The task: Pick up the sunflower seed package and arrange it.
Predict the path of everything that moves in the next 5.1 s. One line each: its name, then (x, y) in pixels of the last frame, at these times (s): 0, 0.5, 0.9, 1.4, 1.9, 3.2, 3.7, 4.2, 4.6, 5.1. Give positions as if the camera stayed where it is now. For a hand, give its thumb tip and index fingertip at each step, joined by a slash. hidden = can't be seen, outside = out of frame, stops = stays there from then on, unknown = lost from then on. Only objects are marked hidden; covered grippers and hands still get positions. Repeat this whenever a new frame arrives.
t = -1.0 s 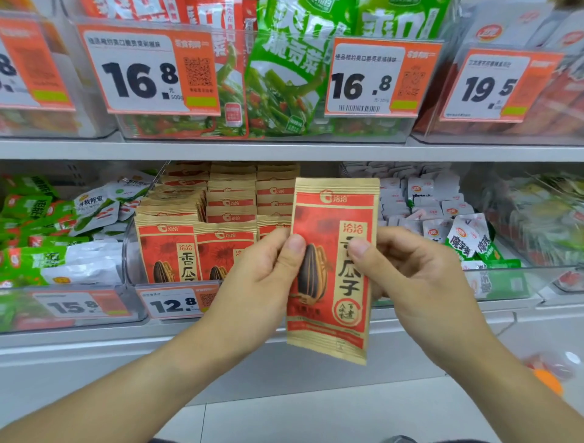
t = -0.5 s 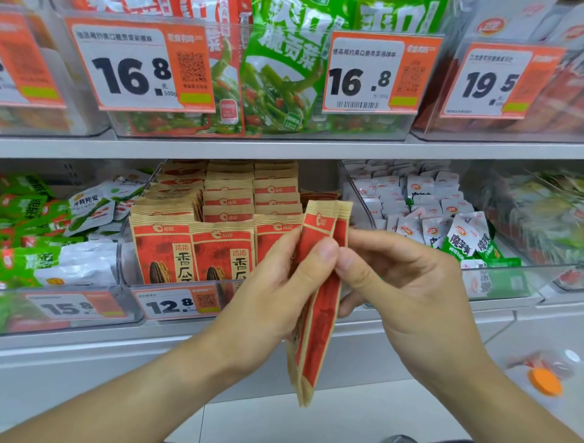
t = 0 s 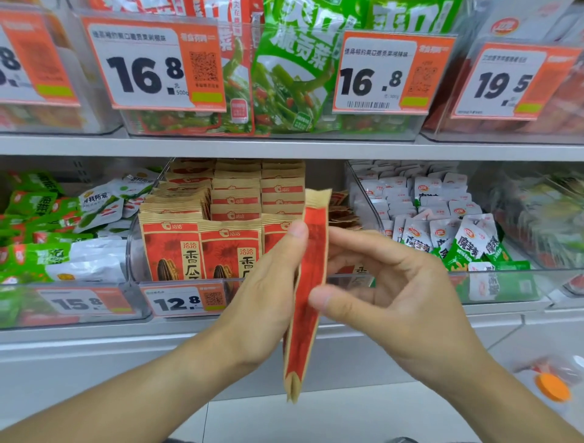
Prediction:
red and tan sunflower seed package: (308, 292) (294, 275) (302, 283) (324, 284) (329, 304) (349, 245) (347, 246) (353, 257) (358, 262) (389, 250)
left hand: (279, 228)/(335, 241) (276, 211)/(341, 242) (309, 220)/(350, 237) (304, 228)/(329, 240) (345, 260)/(317, 203) (344, 309)/(332, 198) (351, 302)/(334, 200) (395, 332)/(354, 200) (361, 312)/(367, 280) (335, 271)/(321, 205)
right hand: (311, 306)/(316, 229) (296, 365)/(287, 235) (296, 399)/(291, 239) (355, 258)/(362, 207) (355, 253)/(343, 265) (370, 271)/(387, 187) (364, 260)/(387, 200) (375, 245)/(379, 239) (387, 269)/(411, 222) (404, 256)/(429, 242)

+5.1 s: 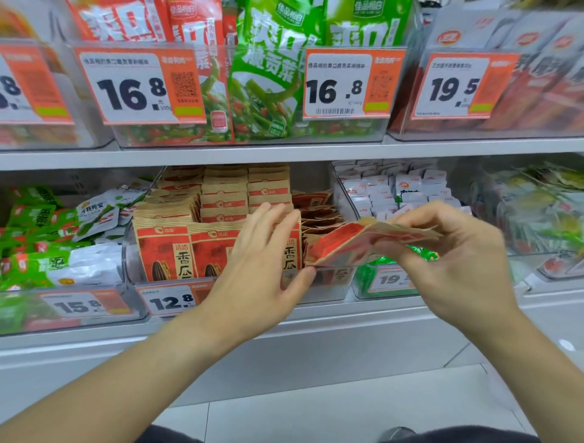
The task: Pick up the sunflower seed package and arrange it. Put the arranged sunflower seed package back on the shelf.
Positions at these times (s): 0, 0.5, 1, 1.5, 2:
red and tan sunflower seed package: (363, 242) (336, 242) (319, 256) stops
left hand: (314, 264)/(300, 204) (305, 267)/(295, 216) (270, 221)/(259, 206) (265, 221)/(261, 193) (229, 211)/(190, 193)
right hand: (372, 245)/(388, 230) (350, 237)/(347, 203) (313, 217)/(324, 188) (282, 195)/(297, 169) (276, 192)/(295, 163)

